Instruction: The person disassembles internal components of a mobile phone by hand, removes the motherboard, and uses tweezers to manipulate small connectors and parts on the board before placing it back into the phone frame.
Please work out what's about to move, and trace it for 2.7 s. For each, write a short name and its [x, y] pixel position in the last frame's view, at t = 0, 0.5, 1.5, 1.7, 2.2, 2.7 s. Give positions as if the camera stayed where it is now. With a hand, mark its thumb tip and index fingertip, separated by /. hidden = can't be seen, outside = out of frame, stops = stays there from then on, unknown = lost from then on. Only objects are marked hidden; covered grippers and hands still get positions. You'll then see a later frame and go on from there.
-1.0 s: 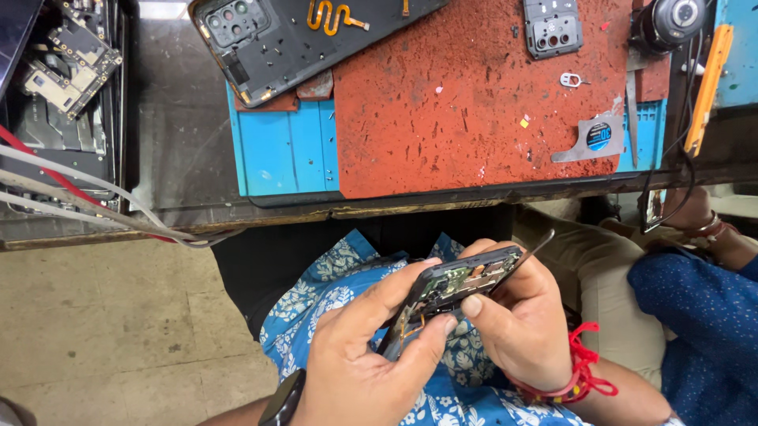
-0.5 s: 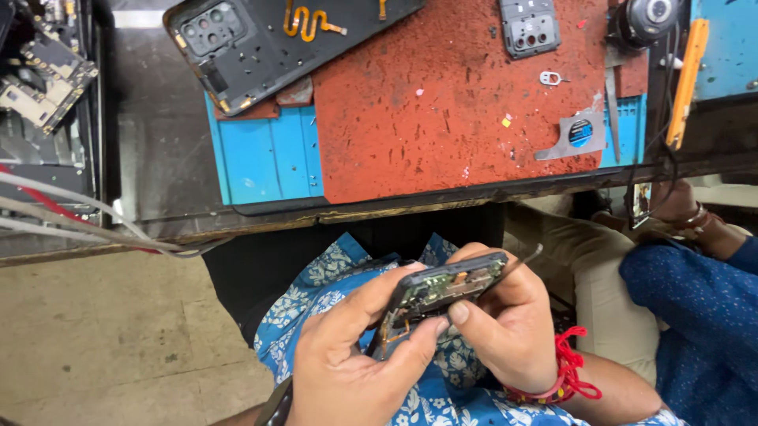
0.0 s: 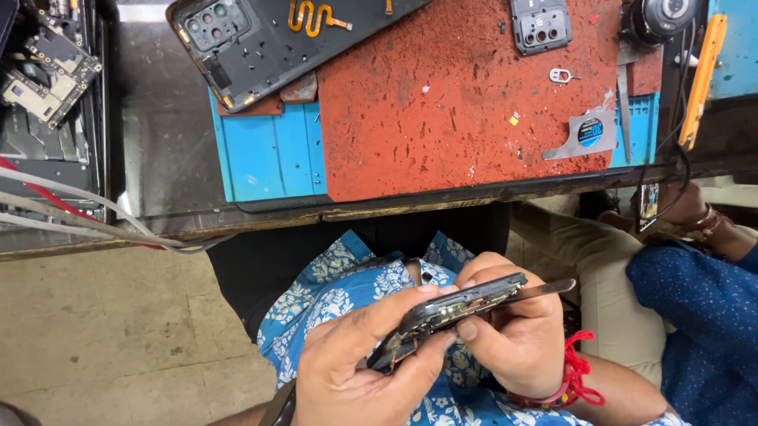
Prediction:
opened phone with exposed motherboard and battery: [441, 319] [436, 303] [440, 281] [442, 275] [394, 210] [405, 147]
metal tweezers: [528, 293] [516, 277] [510, 247] [510, 242] [541, 221] [535, 226]
left hand: [445, 339]/[429, 290] [439, 327]/[422, 271] [415, 282]/[416, 225] [424, 259]/[425, 218] [418, 171]/[437, 133] [444, 101]/[453, 90]
right hand: [463, 323]/[469, 292] [466, 308]/[465, 283] [465, 269]/[460, 231] [465, 266]/[460, 226] [518, 247]/[509, 199] [505, 240]/[504, 205]

